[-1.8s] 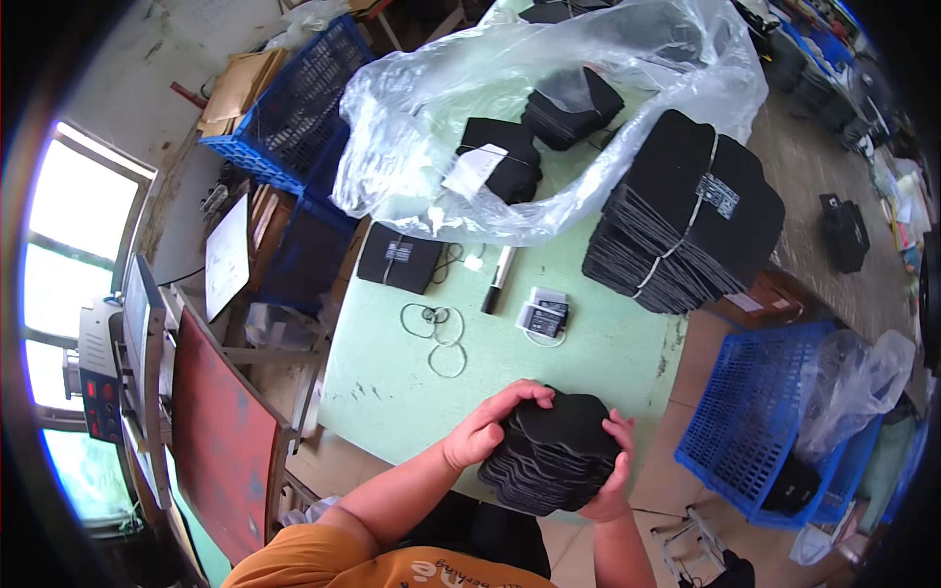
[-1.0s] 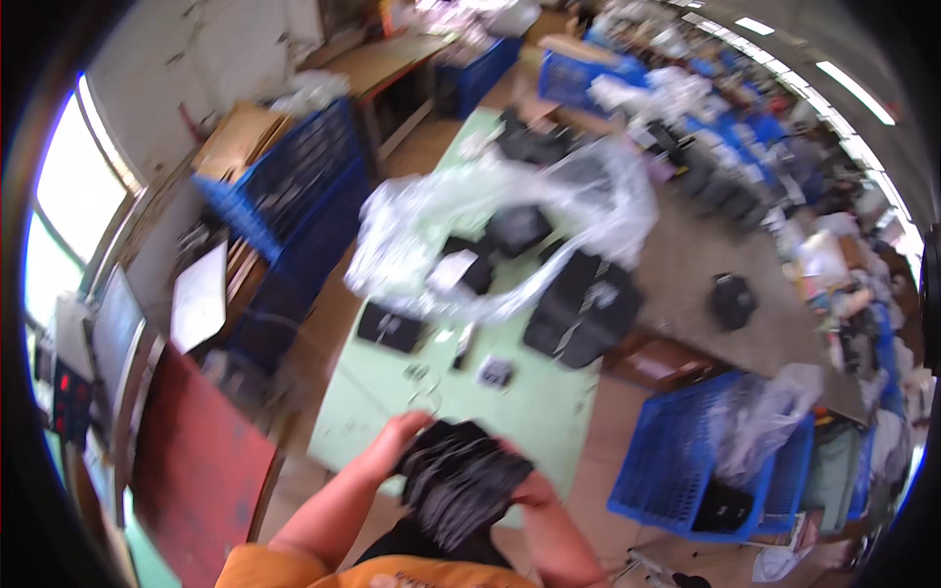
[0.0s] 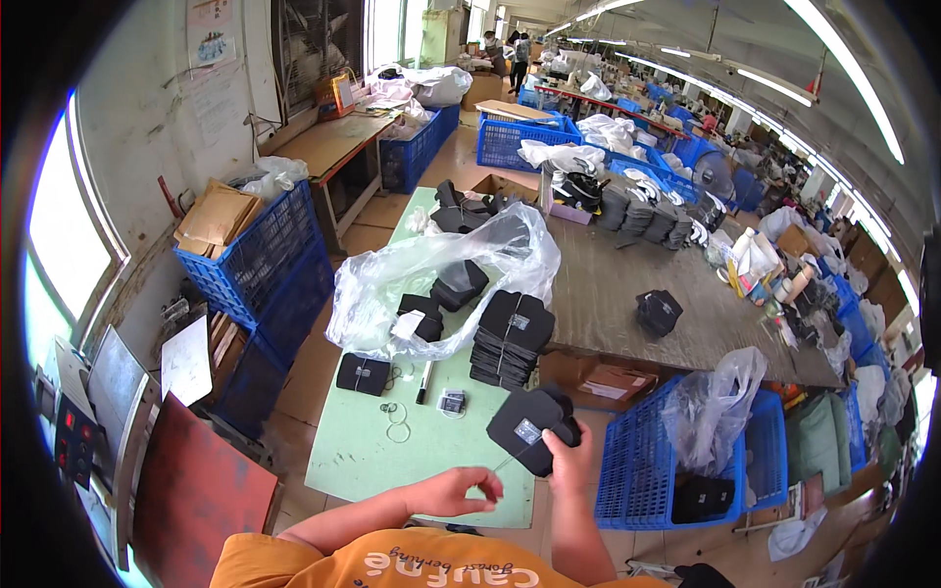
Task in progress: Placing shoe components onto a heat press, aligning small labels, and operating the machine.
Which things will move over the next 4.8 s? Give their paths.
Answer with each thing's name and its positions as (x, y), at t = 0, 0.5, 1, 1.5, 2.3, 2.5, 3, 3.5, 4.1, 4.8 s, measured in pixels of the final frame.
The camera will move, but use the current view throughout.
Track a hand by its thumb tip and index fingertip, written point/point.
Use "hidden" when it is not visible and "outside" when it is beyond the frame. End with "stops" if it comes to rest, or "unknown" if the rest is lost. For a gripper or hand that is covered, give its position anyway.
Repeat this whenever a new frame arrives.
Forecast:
stack of black fabric pieces: (534, 429) (491, 428) (499, 419) stops
stack of black fabric pieces: (459, 285) (459, 285) (459, 285) (474, 301) (419, 418) (442, 439) (514, 461) (533, 500) (440, 483) (455, 489)
pale rubber band: (507, 460) (490, 429) (499, 419) stops
left hand: (489, 507)/(500, 490) (430, 429)/(428, 428) (443, 306)/(437, 303) (475, 299)/(465, 284) (414, 432)/(421, 370) (425, 435)/(408, 407) (494, 473)/(491, 474) (420, 439)/(413, 440) (419, 472)/(409, 471) (431, 479)/(416, 457)
right hand: (541, 438)/(565, 420) (509, 425)/(517, 417) (467, 443)/(474, 427) (478, 455)/(479, 451) (438, 445)/(454, 385) (447, 447)/(481, 412) (509, 477)/(562, 451) (558, 514)/(547, 497) (453, 481)/(458, 464) (472, 474)/(488, 454)

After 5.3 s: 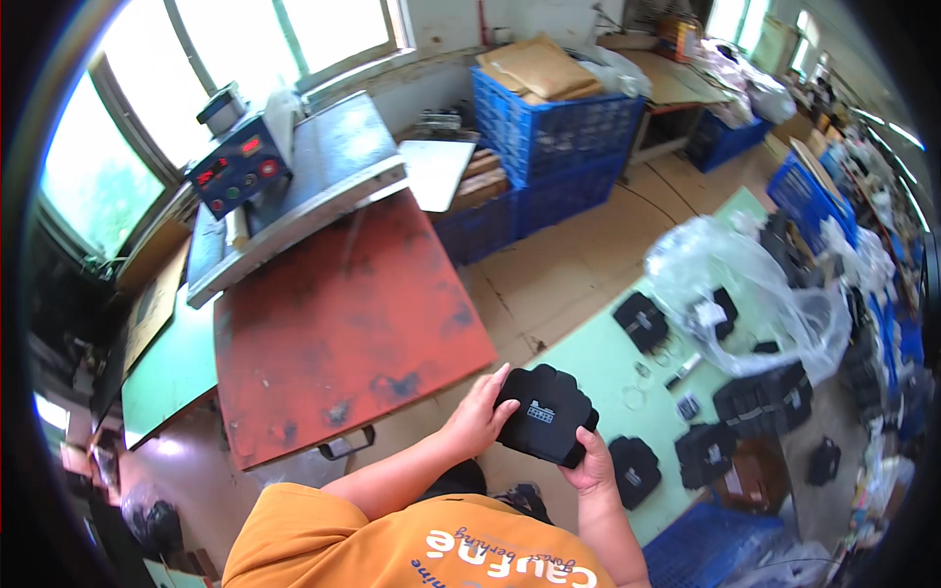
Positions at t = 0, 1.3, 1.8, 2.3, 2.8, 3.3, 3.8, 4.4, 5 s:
thin stack of black fabric pieces: (544, 415) (462, 384) (494, 418) (528, 440) (523, 427) (483, 412) (442, 429) (425, 425) (464, 453)
black fabric piece with logo: hidden hidden hidden hidden hidden hidden hidden (413, 422) (394, 382)
left hand: (518, 406)/(511, 368) (398, 299)/(385, 290) (419, 355)/(418, 354) (423, 343)/(414, 334) (418, 313)/(408, 286) (436, 390)/(430, 376) (339, 334)/(336, 335) (390, 415)/(384, 408) (366, 377)/(362, 376)
right hand: (580, 430)/(569, 406) (488, 382)/(490, 369) (518, 410)/(517, 392) (566, 436)/(542, 419) (567, 423)/(542, 410) (523, 412)/(508, 396) (478, 414)/(458, 406) (454, 418)/(440, 408) (497, 439)/(481, 431)

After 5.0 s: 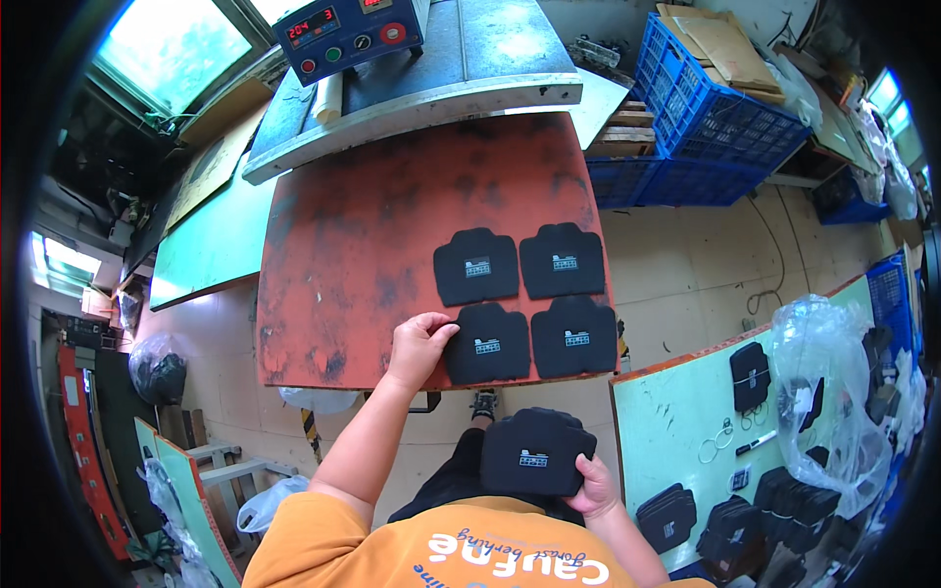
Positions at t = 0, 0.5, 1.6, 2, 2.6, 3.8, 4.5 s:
thin stack of black fabric pieces: (537, 454) (487, 415) (483, 437) (465, 436) (407, 394) (412, 416) hidden
black fabric piece with logo: hidden (406, 304) (404, 279) stops
left hand: (453, 326)/(448, 321) (378, 303)/(377, 295) (379, 344)/(375, 341) (377, 349)/(371, 340) (318, 289)/(316, 289) (321, 353)/(317, 348) (288, 297)/(287, 291)
right hand: (581, 455)/(563, 434) (538, 410)/(512, 396) (539, 432)/(508, 419) (516, 433)/(494, 418) (452, 391)/(433, 380) (444, 408)/(435, 395) (425, 393)/(422, 380)

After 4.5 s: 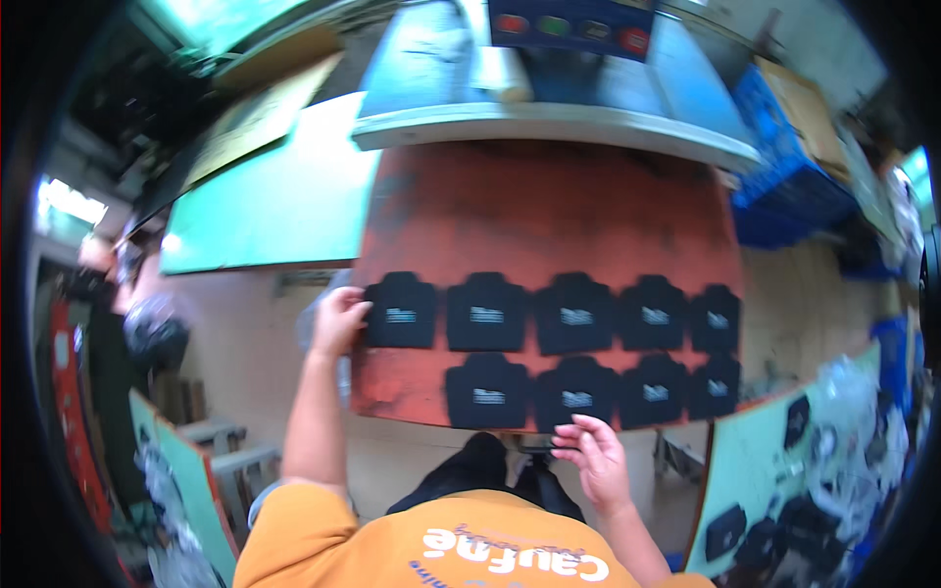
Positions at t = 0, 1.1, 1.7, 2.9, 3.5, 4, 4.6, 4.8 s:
black fabric piece with logo: hidden (711, 519) (662, 503) (395, 391) stops
left hand: (368, 303)/(364, 294) (659, 415)/(679, 409) (634, 491)/(643, 474) (347, 385)/(336, 380) (337, 390)/(339, 390) (396, 397)/(385, 391) (424, 327)/(416, 286) (395, 342)/(387, 291)
right hand: (585, 433)/(574, 419) (701, 535)/(708, 541) (678, 521)/(692, 501) (738, 389)/(742, 384) (729, 391)/(727, 392) (713, 408)/(715, 405) (527, 438)/(533, 417) (517, 395)/(514, 379)

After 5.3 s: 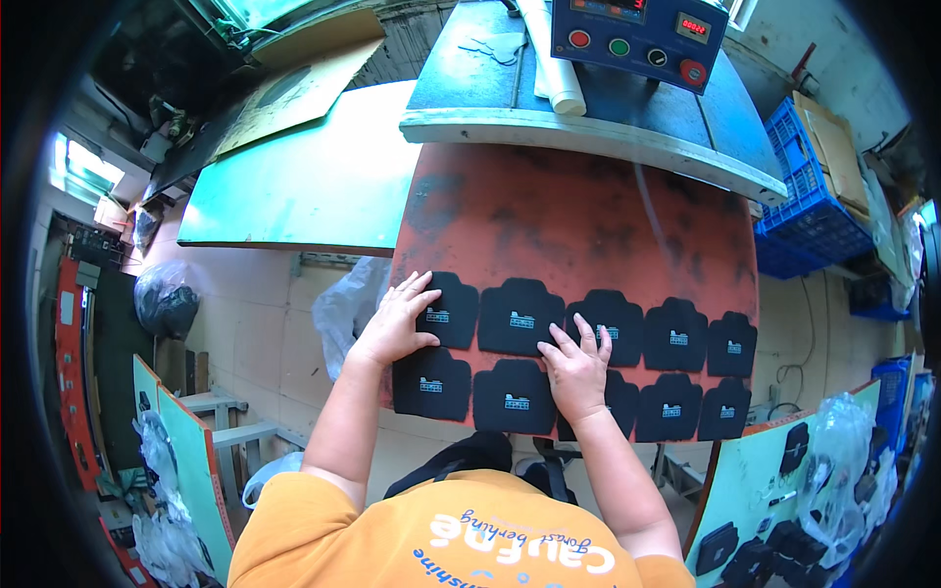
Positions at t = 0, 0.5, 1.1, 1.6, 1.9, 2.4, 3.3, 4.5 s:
stack of small transfer labels: (765, 524) (765, 524) (765, 524) (765, 524) (765, 524) (763, 520) (767, 512) (744, 402)
left hand: (436, 343)/(440, 293) (454, 430)/(463, 367) (457, 401)/(464, 365) (722, 503)/(732, 501) (754, 518)/(761, 516) (753, 514)/(761, 512) (762, 505)/(768, 501) (712, 339)/(707, 333)
right hand: (550, 359)/(546, 347) (512, 439)/(517, 402) (546, 444)/(564, 418) (731, 535)/(733, 533) (734, 541)/(737, 538) (731, 546)/(735, 543) (760, 505)/(771, 492) (739, 390)/(736, 370)

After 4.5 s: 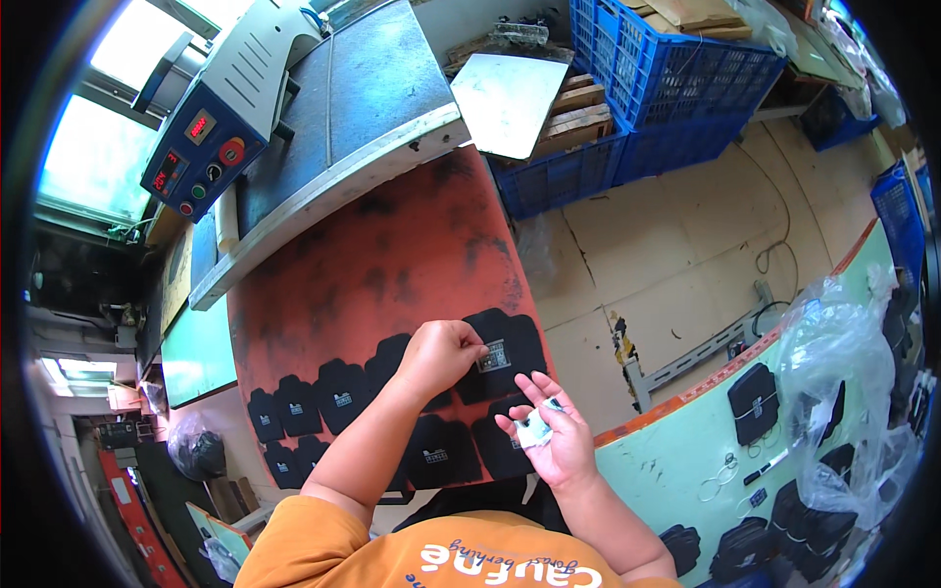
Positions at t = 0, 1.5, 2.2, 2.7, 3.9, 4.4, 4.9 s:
stack of small transfer labels: (535, 426) (524, 420) (523, 421) (530, 424) (558, 493) stops
left hand: (483, 351)/(477, 345) (483, 352)/(475, 346) (482, 350)/(474, 346) (480, 352)/(467, 345) (504, 427)/(501, 420) stops
right hand: (544, 403)/(538, 375) (528, 399)/(518, 368) (525, 402)/(514, 370) (535, 413)/(528, 375) (556, 485)/(555, 455) (553, 488)/(551, 456) (550, 486)/(547, 454)

